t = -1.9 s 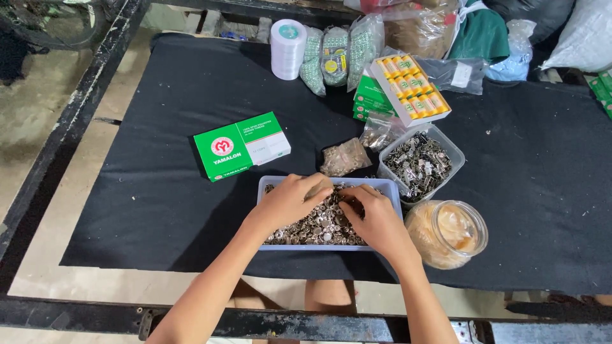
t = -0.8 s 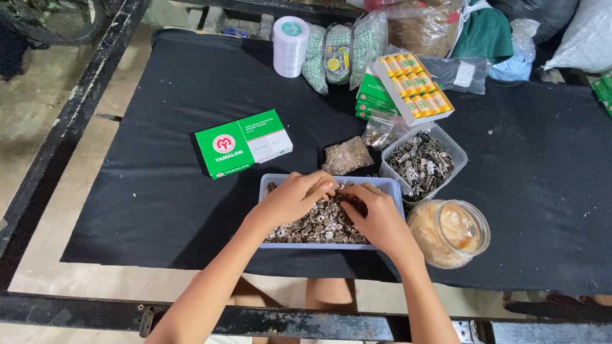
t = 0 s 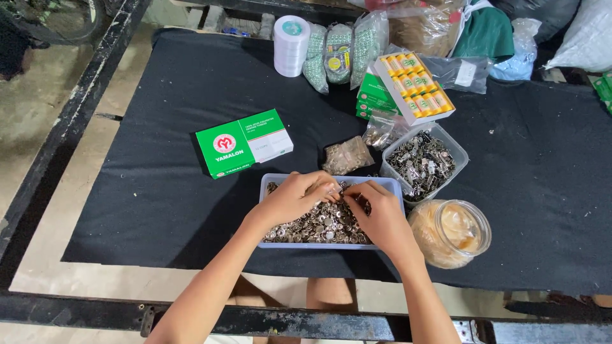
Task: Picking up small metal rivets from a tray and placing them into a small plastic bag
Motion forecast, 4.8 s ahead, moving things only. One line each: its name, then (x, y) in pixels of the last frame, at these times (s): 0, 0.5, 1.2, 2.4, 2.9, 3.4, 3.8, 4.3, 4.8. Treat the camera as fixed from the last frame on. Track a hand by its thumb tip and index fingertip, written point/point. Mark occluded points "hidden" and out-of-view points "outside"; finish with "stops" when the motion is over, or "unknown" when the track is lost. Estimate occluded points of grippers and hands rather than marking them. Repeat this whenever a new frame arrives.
small clear plastic bag of rivets: (320, 188) (322, 188) (320, 199) (321, 200) (322, 202) (323, 201) (334, 187) (327, 186) (324, 182)
left hand: (331, 185)/(340, 187) (330, 185)/(342, 185) (332, 214)/(342, 189) (326, 211)/(339, 191) (330, 217)/(339, 187) (333, 220)/(342, 189) (330, 198)/(331, 183) (329, 195)/(321, 185) (330, 193)/(307, 206)
right hand: (349, 198)/(343, 192) (348, 197)/(344, 192) (334, 203)/(333, 200) (332, 209)/(328, 209) (330, 207)/(326, 208) (335, 204)/(334, 204) (380, 182)/(370, 180) (356, 206)/(350, 197) (339, 213)/(338, 193)

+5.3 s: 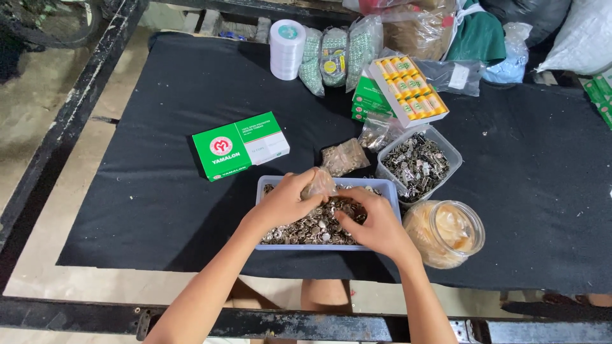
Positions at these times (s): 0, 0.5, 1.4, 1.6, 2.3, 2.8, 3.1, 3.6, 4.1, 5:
small clear plastic bag of rivets: (319, 185) (322, 195) (320, 190) (323, 197) (327, 191) (325, 188) (324, 188) (323, 187) (325, 195) (318, 188)
left hand: (318, 196)/(319, 187) (322, 222)/(323, 184) (339, 209)/(322, 172) (338, 218)/(340, 184) (331, 204)/(326, 190) (329, 203)/(327, 188) (332, 203)/(328, 181) (331, 201)/(326, 182) (339, 212)/(334, 184) (333, 200)/(323, 179)
right hand: (337, 213)/(332, 195) (338, 212)/(333, 203) (344, 199)/(342, 194) (350, 193)/(349, 191) (353, 189)/(350, 182) (326, 222)/(335, 196) (330, 220)/(331, 205) (333, 215)/(329, 210) (351, 195)/(347, 189) (333, 216)/(329, 204)

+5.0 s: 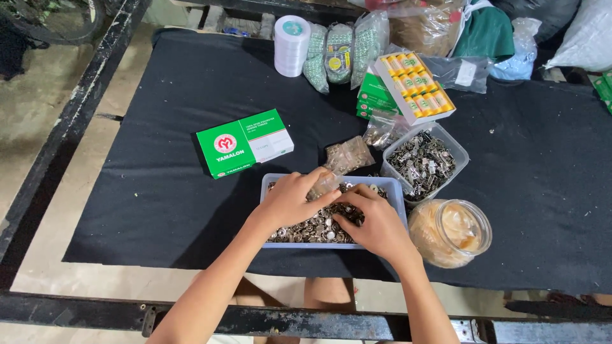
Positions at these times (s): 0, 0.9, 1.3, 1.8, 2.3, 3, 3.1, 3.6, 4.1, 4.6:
small clear plastic bag of rivets: (323, 186) (327, 187) (325, 188) (324, 188) (325, 185) (324, 182) (324, 180) (321, 186) (324, 200) (324, 197)
left hand: (339, 198)/(328, 177) (342, 202)/(332, 174) (340, 202)/(331, 177) (337, 198)/(328, 179) (332, 190)/(328, 178) (331, 189)/(336, 172) (332, 191)/(335, 172) (327, 198)/(332, 175) (321, 207)/(328, 195) (324, 203)/(333, 199)
right hand: (338, 214)/(334, 202) (335, 215)/(334, 209) (355, 187)/(351, 187) (363, 195)/(355, 188) (331, 210)/(335, 190) (343, 198)/(339, 185) (343, 199)/(338, 187) (346, 195)/(340, 189) (344, 204)/(341, 194) (347, 201)/(342, 194)

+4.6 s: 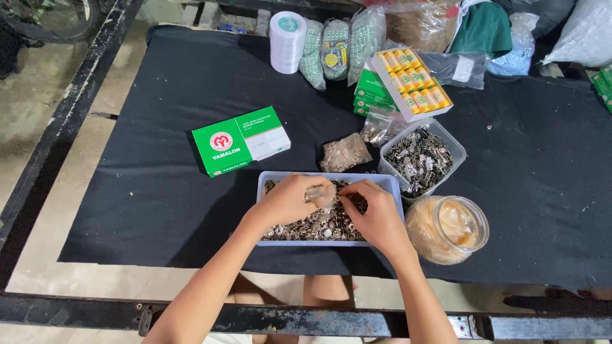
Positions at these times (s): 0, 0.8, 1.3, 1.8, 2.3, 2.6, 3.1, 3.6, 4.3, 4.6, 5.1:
left hand: (320, 201)/(329, 196) (321, 202)/(329, 190) (316, 199)/(333, 188) (331, 203)/(338, 188) (328, 208)/(332, 190) (327, 186)/(317, 184) (328, 192)/(327, 188) (331, 201)/(328, 187) (337, 207)/(336, 168) (334, 213)/(335, 182) (326, 186)/(321, 182)
right hand: (344, 198)/(339, 192) (340, 204)/(335, 193) (340, 199)/(337, 190) (348, 185)/(344, 181) (334, 199)/(332, 196) (349, 195)/(337, 184) (338, 206)/(332, 198) (340, 205)/(336, 198) (349, 192)/(345, 188) (345, 189)/(338, 189) (349, 197)/(342, 189)

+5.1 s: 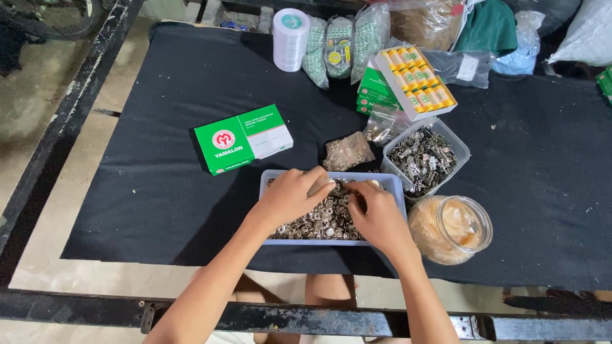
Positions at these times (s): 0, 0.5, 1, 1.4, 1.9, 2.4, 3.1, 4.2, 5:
small clear plastic bag of rivets: (319, 183) (324, 187) (319, 177) (321, 198) (322, 201) (323, 195) (327, 197) (326, 190) (313, 176)
left hand: (329, 186)/(324, 182) (337, 189)/(345, 185) (325, 175)/(335, 175) (331, 208)/(333, 196) (345, 228)/(338, 197) (339, 208)/(340, 189) (340, 222)/(342, 185) (341, 205)/(340, 180) (313, 175)/(320, 154)
right hand: (352, 197)/(345, 188) (327, 217)/(335, 191) (344, 198)/(341, 185) (361, 200)/(348, 181) (367, 185)/(355, 179) (356, 211)/(355, 203) (352, 208)/(352, 205) (354, 194)/(351, 186) (329, 213)/(327, 206)

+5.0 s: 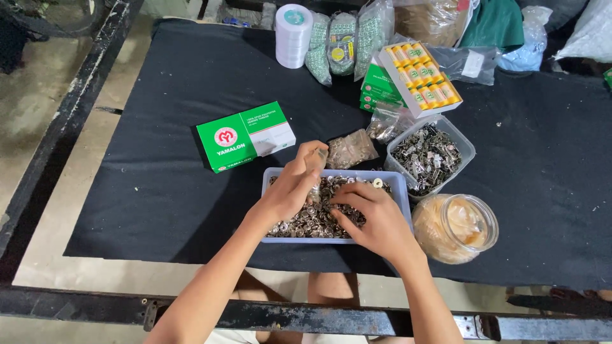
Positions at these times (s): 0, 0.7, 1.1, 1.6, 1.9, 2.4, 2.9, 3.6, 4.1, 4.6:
small clear plastic bag of rivets: (316, 172) (317, 159) (316, 159) (311, 158) (318, 169) (318, 172) (317, 174) (327, 187) (335, 184) (336, 172)
small metal rivet: hidden hidden hidden (334, 190) (342, 182) (343, 183) (353, 178) hidden hidden hidden
left hand: (316, 171)/(323, 150) (326, 169)/(315, 157) (326, 164)/(320, 165) (317, 158)/(322, 155) (336, 184)/(331, 168) (334, 185)/(337, 169) (332, 187)/(341, 169) (330, 198)/(342, 172) (340, 210)/(343, 175) (337, 190)/(336, 168)
right hand: (332, 210)/(330, 202) (323, 214)/(318, 208) (318, 217)/(317, 210) (340, 191)/(335, 189) (346, 185)/(340, 185) (348, 184)/(344, 181) (357, 181)/(354, 178) (342, 188)/(342, 184) (361, 181)/(357, 178) (379, 179)/(365, 171)

